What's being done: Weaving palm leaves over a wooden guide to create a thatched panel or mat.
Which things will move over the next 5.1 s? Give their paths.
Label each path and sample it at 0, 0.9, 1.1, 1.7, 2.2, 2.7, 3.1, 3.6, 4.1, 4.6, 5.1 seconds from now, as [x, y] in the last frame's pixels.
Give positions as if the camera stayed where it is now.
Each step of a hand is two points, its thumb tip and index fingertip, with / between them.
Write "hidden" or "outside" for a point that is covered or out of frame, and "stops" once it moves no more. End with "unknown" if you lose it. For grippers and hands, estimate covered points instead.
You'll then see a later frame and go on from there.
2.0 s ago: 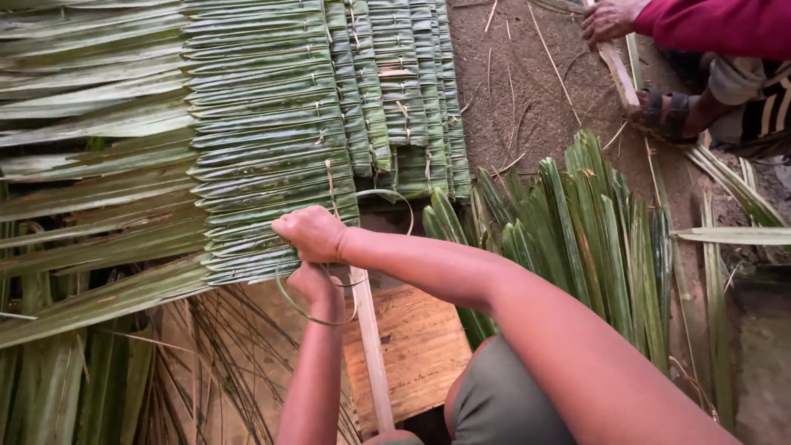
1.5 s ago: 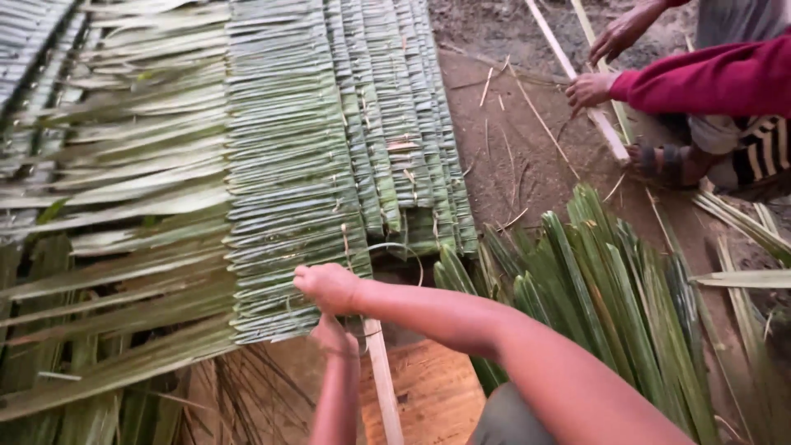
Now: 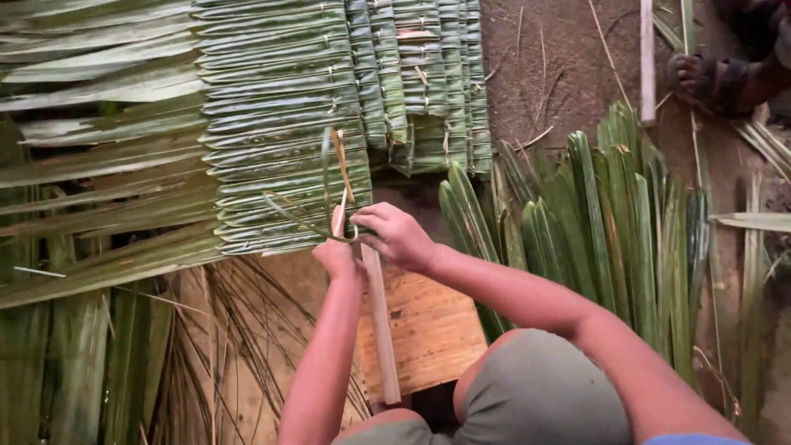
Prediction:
thin stitching strip: [324, 222] [337, 199] [339, 206] [359, 264] [258, 318] [332, 244] [341, 215] [341, 187] stops
palm thatch panel on wooden slat: [282, 136] [285, 137] [286, 137] [286, 132] [288, 137] [280, 132] [280, 134] [302, 144] stops
left hand: [341, 199]/[342, 216] [343, 203]/[343, 220] [340, 207]/[340, 225] [339, 211]/[330, 217] [346, 201]/[337, 223] [340, 195]/[328, 217] [335, 192]/[325, 217] [347, 285]/[352, 272] [356, 283]/[347, 268] [363, 304]/[367, 294] [400, 316]/[400, 305]
right hand: [360, 239]/[357, 221] [357, 266]/[346, 253] [353, 260]/[352, 254] [354, 267]/[343, 256] [347, 321]/[346, 311] [342, 287]/[346, 270] [334, 306]/[370, 323] [484, 290]/[480, 271] [510, 304]/[524, 289] [528, 296]/[534, 290] [521, 288]/[521, 277]

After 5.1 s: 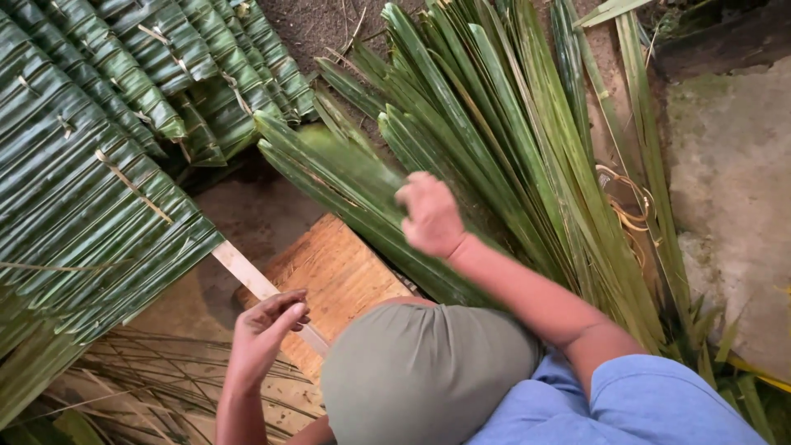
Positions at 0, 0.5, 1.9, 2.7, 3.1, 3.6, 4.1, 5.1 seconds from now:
green palm leaf: hidden hidden hidden hidden [449, 194] [439, 166] [447, 153] [383, 231]
dark green palm leaf: hidden hidden hidden hidden hidden hidden [458, 167] [438, 241]
left hand: [300, 308]/[302, 292] [309, 310]/[313, 296] [305, 312]/[309, 299] [299, 308]/[303, 295] [297, 307]/[301, 295] [301, 306]/[305, 293] [298, 302]/[304, 287] [315, 255]/[311, 239]
right hand: [412, 207]/[403, 198] [374, 234]/[375, 209] [426, 209]/[448, 179] [424, 215]/[441, 192] [453, 175]/[470, 145] [452, 185]/[450, 175] [437, 157]/[421, 143] [373, 238]/[362, 225]

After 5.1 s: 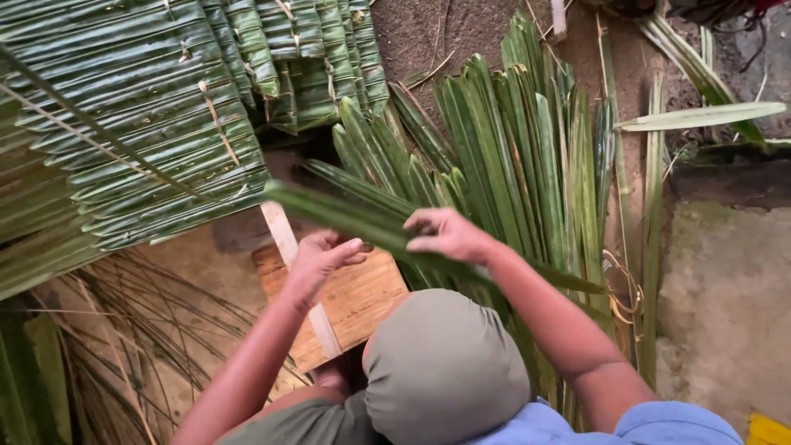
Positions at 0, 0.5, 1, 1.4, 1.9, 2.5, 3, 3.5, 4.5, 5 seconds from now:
green palm leaf: [420, 245] [367, 258] [361, 257] [369, 252] [390, 252] [372, 246] [365, 238] [374, 238] [369, 248] [329, 247]
green palm leaf: hidden hidden [413, 201] [420, 200] [413, 234] [417, 228] [389, 231] [392, 234] [397, 239] [363, 237]
left hand: [360, 243]/[357, 229] [341, 253]/[341, 249] [337, 246]/[338, 248] [347, 245]/[349, 244] [373, 258]/[366, 233] [349, 244]/[346, 239] [356, 238]/[351, 234] [362, 235]/[356, 231] [345, 242]/[340, 232] [276, 255]/[266, 233]
right hand: [412, 247]/[406, 233] [379, 219]/[376, 185] [399, 211]/[400, 197] [417, 202]/[417, 193] [398, 238]/[405, 226] [395, 224]/[395, 215] [352, 225]/[352, 219] [352, 222]/[352, 217] [358, 234]/[357, 217] [387, 261]/[383, 252]

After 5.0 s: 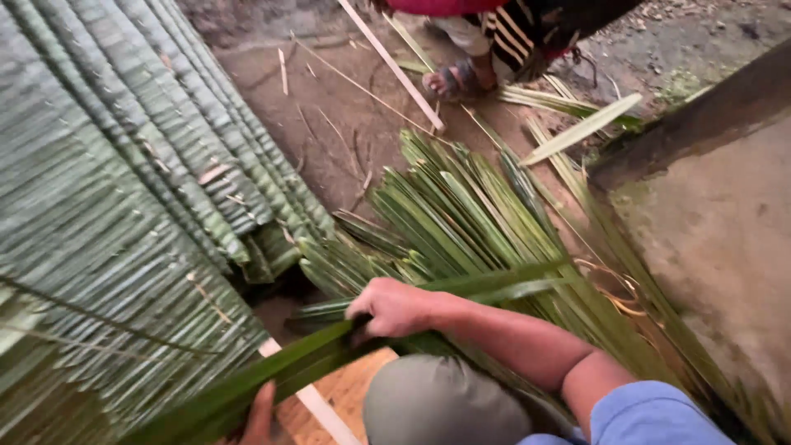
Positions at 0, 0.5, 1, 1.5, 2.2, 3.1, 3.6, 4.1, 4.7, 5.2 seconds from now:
green palm leaf: [315, 358] [286, 377] [266, 370] [266, 367] [270, 363] [266, 362] [265, 362] [264, 364] [278, 372] [226, 396]
green palm leaf: [340, 336] [292, 361] [271, 355] [271, 352] [275, 348] [270, 346] [270, 348] [269, 348] [245, 368] [223, 386]
left hand: [272, 389]/[258, 373] [225, 411]/[230, 430] [211, 411]/[207, 432] [212, 410]/[210, 428] [235, 371]/[246, 380] [247, 369]/[232, 379] [249, 368]/[233, 378] [250, 369]/[236, 379] [258, 378]/[267, 376] outside
right hand: [362, 345]/[356, 339] [305, 367]/[308, 350] [287, 351]/[291, 340] [283, 349]/[289, 337] [279, 352]/[286, 337] [290, 357]/[284, 331] [293, 362]/[288, 336] [283, 367]/[283, 354] [275, 360]/[274, 356] [266, 352]/[268, 347]

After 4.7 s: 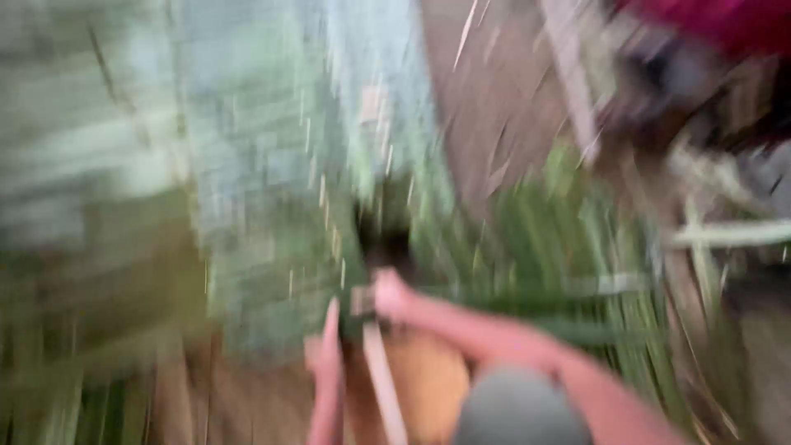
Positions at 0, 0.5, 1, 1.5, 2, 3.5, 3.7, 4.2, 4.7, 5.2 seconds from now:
green palm leaf: [346, 315] [295, 312] [280, 329] [277, 329] [278, 329] [274, 326] [275, 324] [275, 323] [269, 322] [267, 322]
green palm leaf: [321, 297] [297, 302] [277, 319] [274, 320] [275, 319] [272, 315] [273, 315] [272, 313] stops
left hand: [333, 312]/[334, 313] [243, 375]/[214, 329] [322, 302]/[308, 309] [326, 300]/[308, 303] [324, 300]/[308, 304] [316, 299]/[305, 302] [314, 301]/[303, 304] [313, 293]/[303, 299] [312, 293]/[302, 301] [318, 286]/[306, 298]
right hand: [348, 304]/[347, 299] [342, 292]/[343, 288] [333, 302]/[338, 294] [331, 290]/[357, 263] [344, 281]/[349, 278] [344, 303]/[336, 287] [345, 294]/[342, 286] [348, 285]/[344, 297] [350, 310]/[350, 303] [344, 318]/[345, 307]

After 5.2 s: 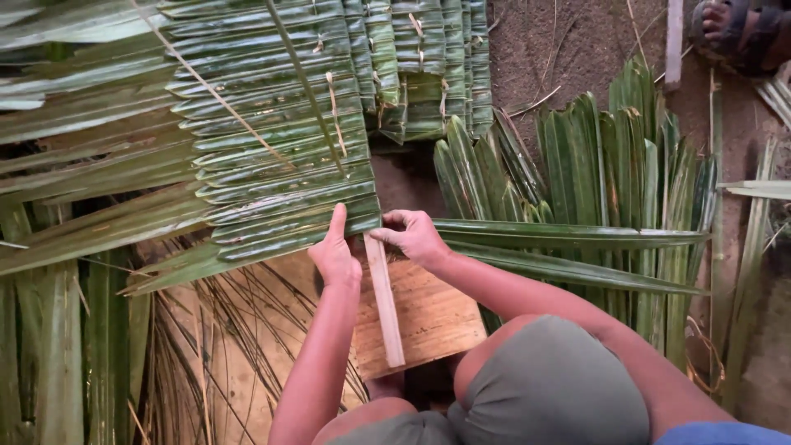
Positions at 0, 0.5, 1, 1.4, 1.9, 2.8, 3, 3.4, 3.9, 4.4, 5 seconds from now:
thin stitching strip: [311, 93] [311, 93] [311, 93] [311, 93] [262, 167] [348, 153] [333, 160] [314, 190] [304, 244] [343, 135] [306, 262]
palm thatch panel on wooden slat: [272, 124] [266, 115] [253, 126] [250, 121] [245, 119] [249, 121] [248, 118] [248, 134] [254, 130] [258, 132] [263, 137]
green palm leaf: [290, 230] [289, 219] [284, 219] [287, 219] [286, 222] [284, 219] [283, 216] [276, 217] [280, 215] [277, 223] [277, 224]
green palm leaf: [290, 219] [288, 209] [282, 209] [284, 209] [282, 210] [282, 208] [282, 205] [275, 206] [280, 204] [276, 212] [275, 214]
left hand: [344, 200]/[331, 210] [346, 199]/[325, 202] [334, 194]/[333, 206] [331, 195]/[331, 213] [334, 192]/[322, 204] [328, 195]/[322, 202] [328, 197]/[324, 205] [329, 190]/[333, 199] [336, 193]/[336, 206] [333, 192]/[322, 206] [336, 186]/[312, 215]
right hand: [369, 236]/[371, 225] [367, 193]/[371, 195] [344, 198]/[350, 193] [326, 153]/[322, 142] [289, 168]/[291, 160] [350, 190]/[353, 184] [347, 189]/[348, 185] [338, 189]/[344, 188] [344, 193]/[352, 190] [350, 209]/[348, 197] [352, 203]/[359, 201]

